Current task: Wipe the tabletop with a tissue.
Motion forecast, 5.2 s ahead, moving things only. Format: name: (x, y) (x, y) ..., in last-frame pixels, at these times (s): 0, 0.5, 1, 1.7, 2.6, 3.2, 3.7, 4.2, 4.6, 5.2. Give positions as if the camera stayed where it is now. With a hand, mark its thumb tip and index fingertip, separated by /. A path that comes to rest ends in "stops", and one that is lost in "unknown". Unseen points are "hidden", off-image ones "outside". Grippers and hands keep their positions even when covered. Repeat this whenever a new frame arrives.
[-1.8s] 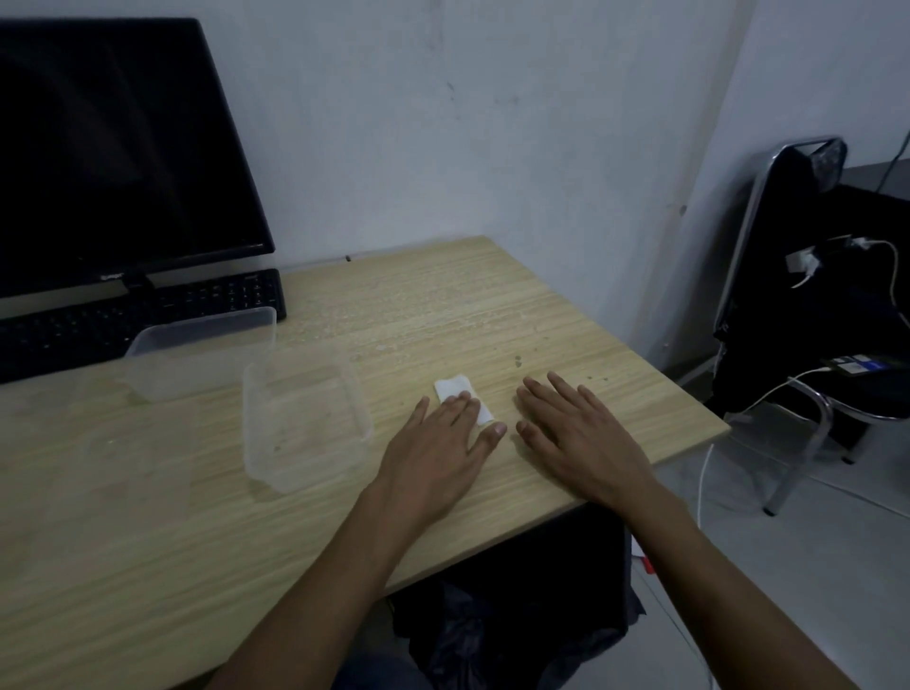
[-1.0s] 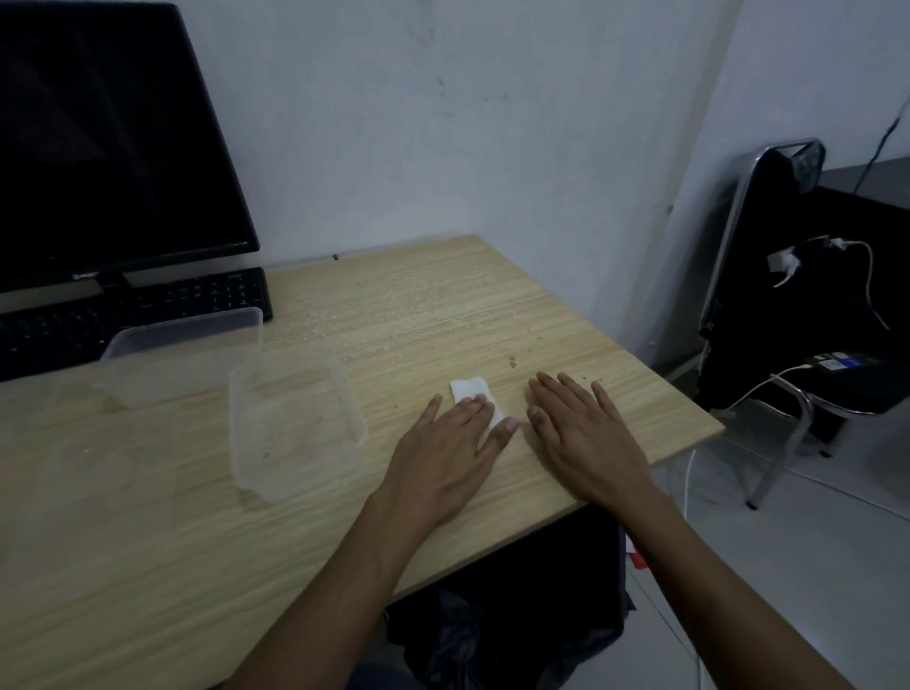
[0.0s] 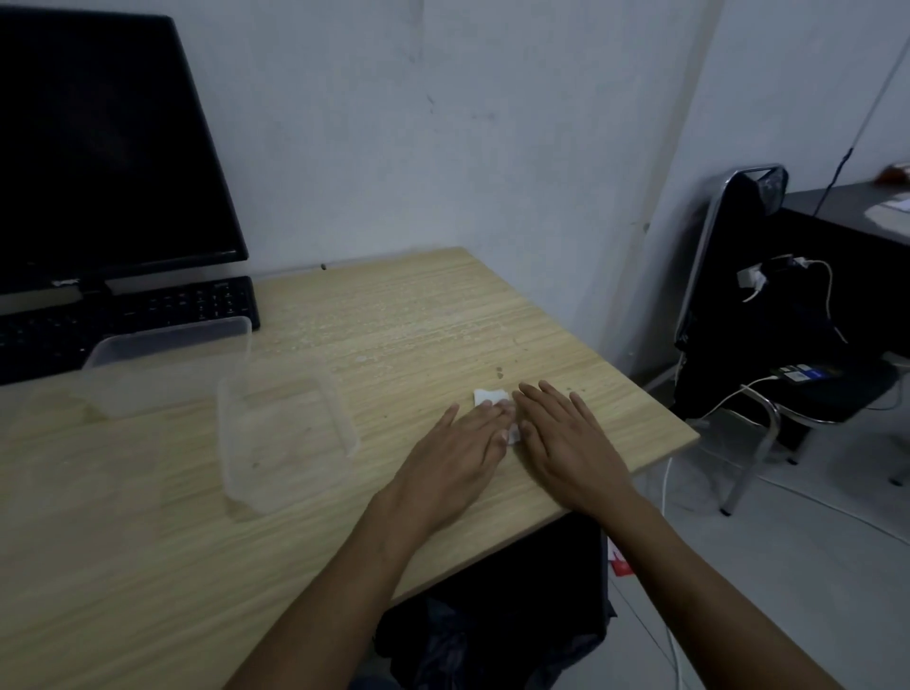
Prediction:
white folded tissue: (496, 407) (490, 413) (510, 393) (571, 375) (532, 390) (523, 370) (581, 353) (472, 370) (434, 406) (419, 410)
left hand: (503, 428)/(517, 396) (460, 454)/(449, 403) (457, 463)/(447, 408) (458, 463)/(447, 408) (457, 454)/(447, 409) (461, 458)/(446, 406) (465, 462)/(450, 408) (462, 462)/(448, 412) (461, 454)/(446, 410) (459, 454)/(444, 413)
right hand: (528, 423)/(516, 395) (488, 451)/(487, 408) (497, 432)/(508, 392) (556, 406)/(565, 375) (508, 422)/(522, 390) (520, 398)/(515, 374) (587, 372)/(577, 355) (489, 398)/(469, 376) (462, 448)/(433, 418) (446, 462)/(419, 433)

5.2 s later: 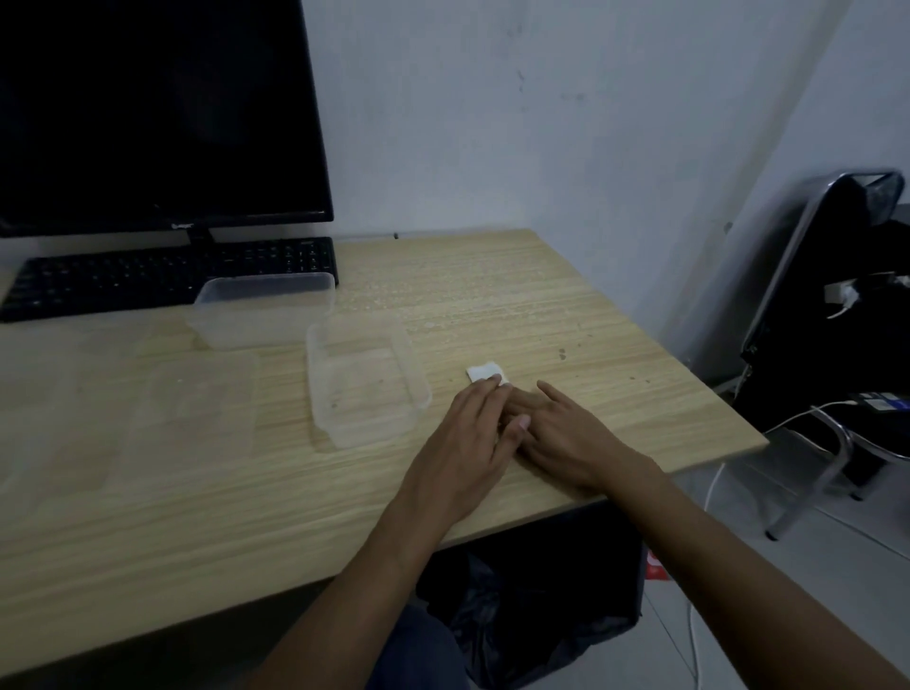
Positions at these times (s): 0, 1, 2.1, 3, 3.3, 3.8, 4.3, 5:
white folded tissue: (488, 376) (482, 369) (457, 380) (440, 360) (449, 384) (439, 359) (436, 373) (468, 385)
left hand: (526, 419)/(511, 381) (521, 410)/(505, 367) (502, 409)/(468, 376) (494, 385)/(450, 359) (502, 418)/(459, 383) (491, 389)/(448, 360) (495, 402)/(445, 372) (513, 419)/(477, 384)
right hand: (511, 426)/(482, 398) (523, 394)/(503, 356) (530, 396)/(523, 364) (533, 394)/(523, 358) (534, 396)/(527, 368) (526, 404)/(521, 378) (537, 402)/(524, 381) (542, 402)/(529, 374)

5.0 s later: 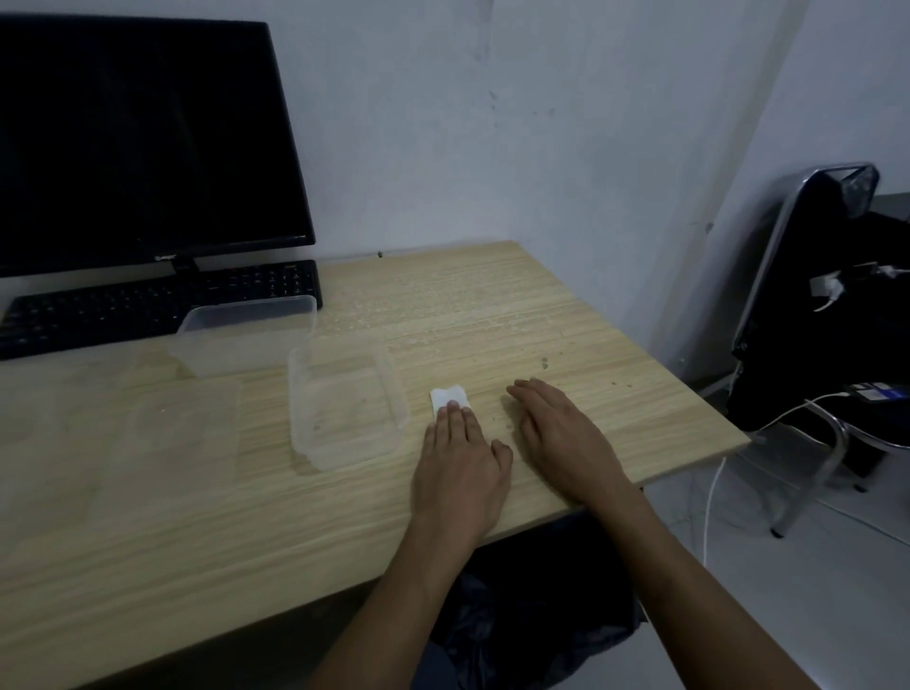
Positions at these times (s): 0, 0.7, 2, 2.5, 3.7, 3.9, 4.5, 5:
white folded tissue: (449, 401) (494, 387) (480, 363) (522, 386) (574, 384) (622, 371) (648, 374) (612, 362)
left hand: (494, 432)/(460, 399) (518, 419)/(504, 386) (503, 392)/(492, 364) (538, 412)/(534, 385) (504, 446)/(489, 393) stops
right hand: (524, 414)/(511, 386) (554, 407)/(542, 373) (566, 407)/(563, 384) (567, 411)/(560, 390) (557, 403)/(564, 407) (604, 394)/(611, 386) (634, 400)/(636, 392) (609, 391)/(605, 367)

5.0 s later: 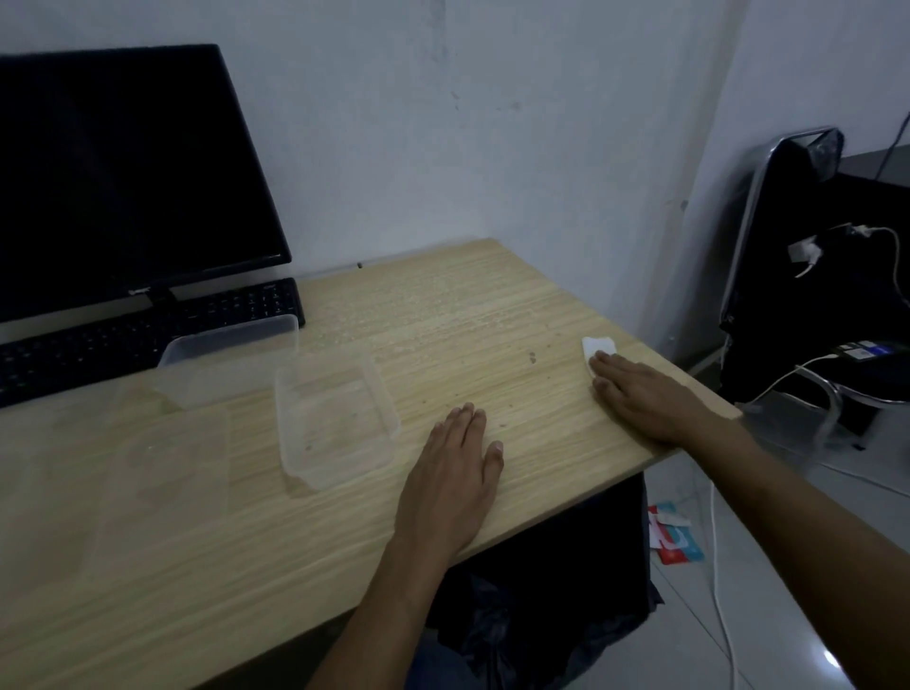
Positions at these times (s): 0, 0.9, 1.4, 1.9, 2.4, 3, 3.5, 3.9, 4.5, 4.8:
white folded tissue: (599, 350) (591, 336) (496, 360) (452, 400) (411, 380) (403, 421) (400, 409) (456, 386) (411, 413) (401, 400)
left hand: (495, 446)/(479, 396) (494, 445)/(480, 398) (493, 437)/(480, 397) (468, 452)/(469, 414) (373, 460)/(367, 422) (369, 466)/(362, 427) (367, 467)/(360, 432) (365, 466)/(356, 431) stops
right hand: (598, 379)/(593, 355) (589, 360)/(586, 338) (507, 393)/(492, 367) (476, 452)/(447, 418) (417, 413)/(405, 384) (422, 461)/(399, 432) (407, 446)/(393, 424) (461, 416)/(449, 388) (420, 454)/(403, 422) (406, 436)/(393, 410)

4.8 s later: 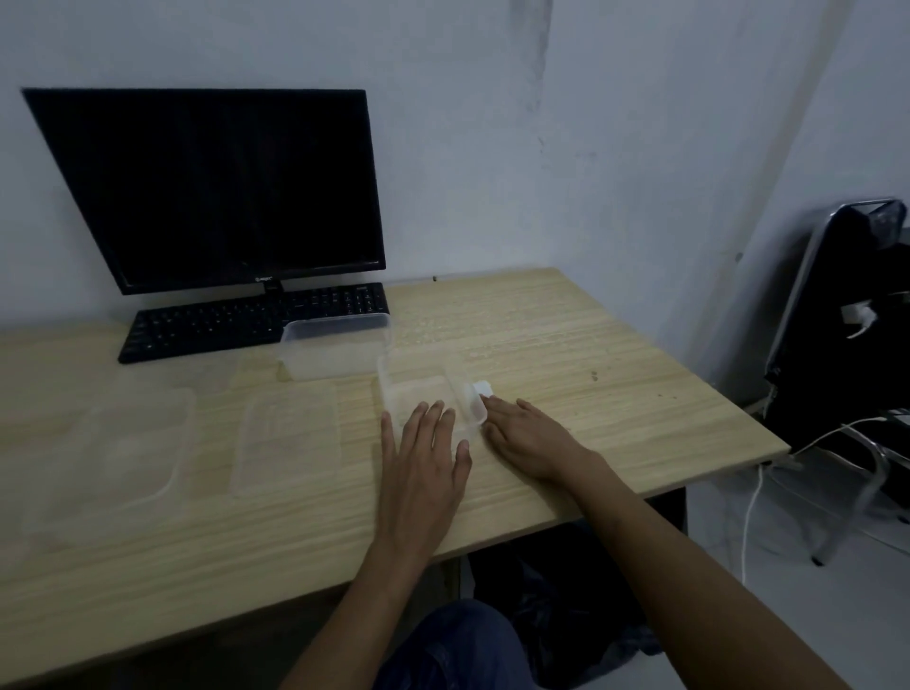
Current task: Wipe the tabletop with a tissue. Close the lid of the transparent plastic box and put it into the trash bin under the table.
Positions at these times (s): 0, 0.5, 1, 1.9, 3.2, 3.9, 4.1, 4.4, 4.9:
transparent plastic box: (429, 400) (429, 400) (429, 394) (415, 398) (414, 414) (411, 410) (397, 407) (390, 406) (362, 422)
transparent plastic lid: (289, 438) (289, 438) (289, 438) (289, 438) (270, 434) (296, 381) (345, 378) (368, 401) (355, 425)
left hand: (458, 442)/(445, 417) (455, 441)/(448, 420) (449, 441)/(453, 423) (414, 464)/(422, 437) (301, 465)/(304, 458) (183, 427)/(202, 410) (248, 432)/(260, 418) (275, 457)/(294, 444) (297, 467)/(306, 431)
right hand: (485, 424)/(472, 402) (485, 434)/(474, 425) (485, 419)/(475, 388) (451, 402)/(452, 372) (451, 431)/(461, 393) (444, 423)/(459, 386) (433, 424)/(444, 386) (410, 424)/(430, 384) (409, 433)/(408, 392)

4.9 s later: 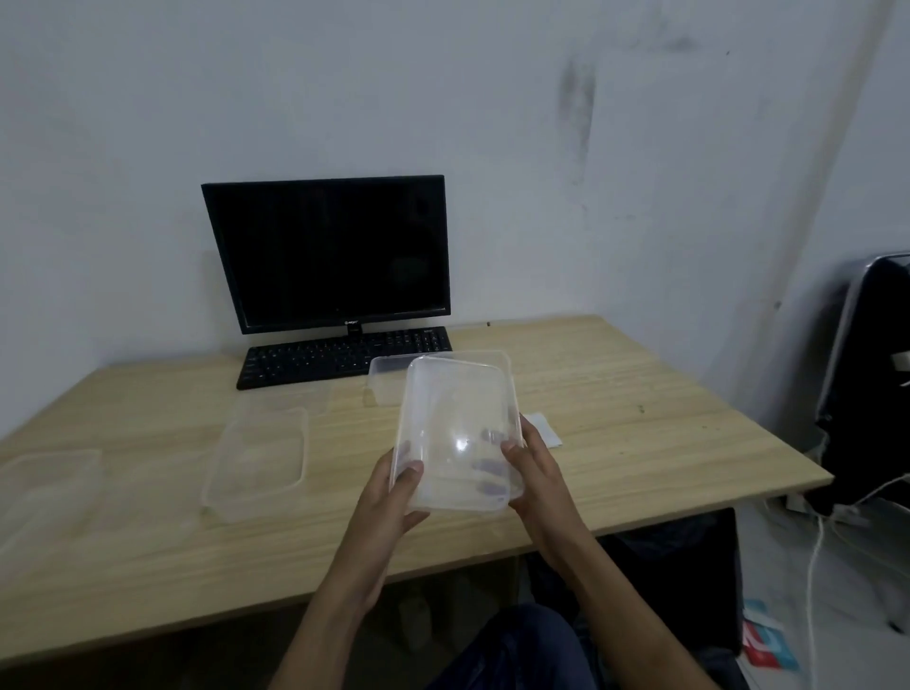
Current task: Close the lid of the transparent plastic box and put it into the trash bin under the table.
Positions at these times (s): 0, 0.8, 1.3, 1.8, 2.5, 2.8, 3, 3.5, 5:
transparent plastic box: (461, 430) (455, 420) (452, 410) (446, 408) (519, 449) (651, 448) (748, 491) (832, 593) (712, 601)
transparent plastic lid: (452, 434) (455, 418) (452, 409) (446, 407) (519, 447) (651, 447) (753, 489) (838, 588) (712, 592)
left hand: (419, 458)/(421, 434) (438, 462)/(425, 430) (427, 465)/(414, 429) (448, 499)/(414, 428) (439, 411)/(446, 388) (570, 415)/(573, 400) (664, 457)/(661, 442) (709, 544)/(705, 541) (693, 648)/(693, 646)
right hand: (501, 437)/(496, 408) (504, 429)/(486, 402) (497, 438)/(489, 406) (497, 444)/(491, 404) (577, 480)/(557, 428) (697, 485)/(701, 447) (806, 535)/(785, 498) (902, 642)/(883, 602) (739, 605)/(712, 549)

